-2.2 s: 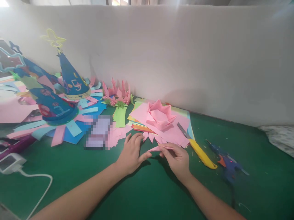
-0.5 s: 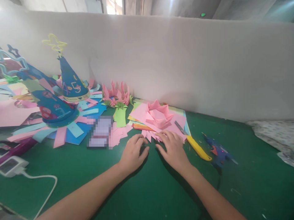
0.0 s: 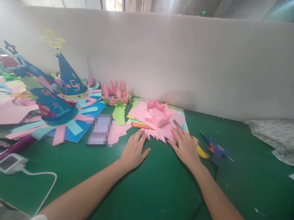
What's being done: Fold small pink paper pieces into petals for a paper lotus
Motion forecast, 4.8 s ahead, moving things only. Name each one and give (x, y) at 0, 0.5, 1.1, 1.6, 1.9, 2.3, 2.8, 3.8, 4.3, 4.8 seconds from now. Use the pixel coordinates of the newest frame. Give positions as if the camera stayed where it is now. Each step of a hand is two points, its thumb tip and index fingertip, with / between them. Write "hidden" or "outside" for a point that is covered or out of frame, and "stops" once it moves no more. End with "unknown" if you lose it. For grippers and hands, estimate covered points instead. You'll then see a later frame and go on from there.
pile of folded pink petals: (153, 134) (153, 134) (153, 134) (153, 134) (152, 136) (156, 136) (165, 139) hidden hidden (164, 137)
bunch of small pink paper squares: (119, 131) (119, 131) (119, 131) (119, 131) (119, 131) (119, 131) (119, 131) (136, 140) (134, 132) (144, 143)
left hand: (148, 148)/(149, 139) (149, 147)/(148, 136) (150, 147)/(150, 137) (148, 147)/(146, 139) (151, 148)/(149, 133) (157, 148)/(154, 135) (169, 152)/(166, 137) (131, 139)/(134, 130) (129, 132)/(128, 122) (136, 145)/(142, 133)
right hand: (170, 138)/(172, 129) (169, 138)/(169, 131) (173, 131)/(166, 124) (177, 133)/(168, 129) (175, 143)/(162, 137) (178, 140)/(165, 133) (175, 137)/(164, 130) (161, 138)/(155, 136) (153, 144)/(148, 139) (144, 140)/(143, 136)

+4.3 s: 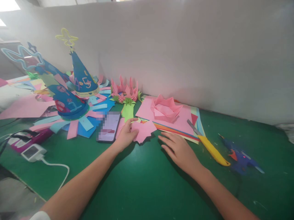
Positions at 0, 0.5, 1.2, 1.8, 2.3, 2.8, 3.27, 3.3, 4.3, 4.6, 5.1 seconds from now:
bunch of small pink paper squares: (143, 130) (154, 143) (153, 142) (154, 143) (153, 143) (152, 143) (148, 142) (148, 141) (146, 133) stops
left hand: (138, 131)/(137, 120) (146, 145)/(152, 133) (128, 123)/(128, 116) (138, 145)/(134, 132) (136, 140)/(129, 129) (150, 142)/(147, 128) (143, 135)/(143, 130) (142, 134)/(142, 129) (148, 140)/(147, 135) (150, 145)/(150, 137) (153, 148)/(152, 143)
right hand: (164, 145)/(158, 139) (155, 140)/(152, 135) (155, 141)/(153, 138) (155, 142)/(152, 137) (155, 142)/(154, 144) (153, 142)/(154, 132) (155, 143)/(160, 130) (155, 143)/(162, 129) (161, 140)/(157, 139) (162, 145)/(152, 139) (157, 145)/(153, 142)

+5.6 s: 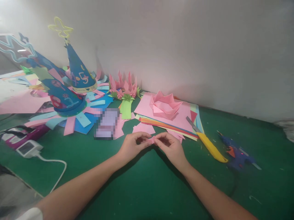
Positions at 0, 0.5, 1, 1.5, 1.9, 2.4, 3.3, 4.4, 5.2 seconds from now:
small pink paper square: (152, 141) (151, 142) (152, 142) (150, 145) (150, 147) (151, 147) (151, 149) stops
left hand: (153, 142)/(151, 138) (153, 144)/(151, 138) (153, 143)/(149, 138) (148, 143)/(150, 144) (146, 145)/(151, 149) (150, 145)/(149, 150) (151, 149)/(149, 157) (149, 149)/(153, 153) (145, 146)/(147, 141)
right hand: (155, 140)/(156, 140) (154, 141)/(153, 142) (154, 140)/(154, 142) (154, 140)/(153, 142) (153, 141)/(153, 138) (153, 140)/(152, 138) (155, 142)/(156, 144) (154, 147)/(158, 145) (152, 148)/(147, 141)

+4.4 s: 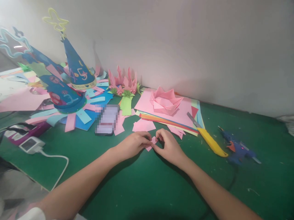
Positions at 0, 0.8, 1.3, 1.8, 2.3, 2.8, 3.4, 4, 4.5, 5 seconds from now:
left hand: (150, 144)/(153, 149) (145, 141)/(148, 137) (146, 138)/(149, 137) (152, 143)/(151, 139) (149, 145)/(153, 144) (151, 144)/(152, 142) (149, 142)/(152, 144) (149, 142)/(153, 144) (147, 140)/(151, 137) (148, 142)/(152, 141)
right hand: (155, 143)/(158, 140) (153, 143)/(148, 137) (151, 146)/(147, 142) (159, 145)/(155, 148) (157, 150)/(153, 149) (154, 147)/(152, 148) (155, 145)/(156, 149) (157, 148)/(153, 149) (155, 148)/(155, 150) (156, 143)/(157, 147)

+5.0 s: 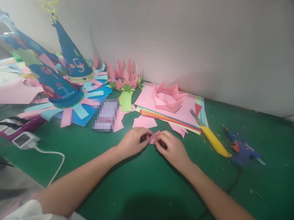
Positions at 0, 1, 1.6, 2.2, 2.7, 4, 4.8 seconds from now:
small pink paper square: (154, 137) (154, 137) (154, 136) (153, 137) (153, 137) (156, 145) (157, 147)
left hand: (148, 140)/(153, 139) (149, 141)/(154, 132) (148, 142)/(152, 144) (148, 153)/(152, 145) (146, 155)/(149, 145) (152, 145)/(150, 145) (151, 144)/(153, 147)
right hand: (156, 141)/(158, 145) (156, 141)/(158, 144) (156, 141)/(158, 145) (157, 141)/(158, 144) (156, 141)/(158, 144) (159, 140)/(154, 135) (159, 141)/(155, 142)

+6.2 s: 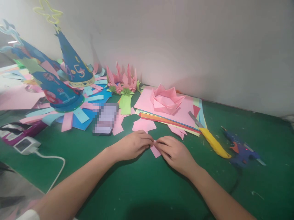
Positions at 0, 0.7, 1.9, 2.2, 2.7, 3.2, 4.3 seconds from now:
right hand: (160, 147)/(152, 147) (162, 145)/(154, 143) (159, 142)/(157, 142) (159, 141)/(157, 142) (159, 143)/(156, 145) stops

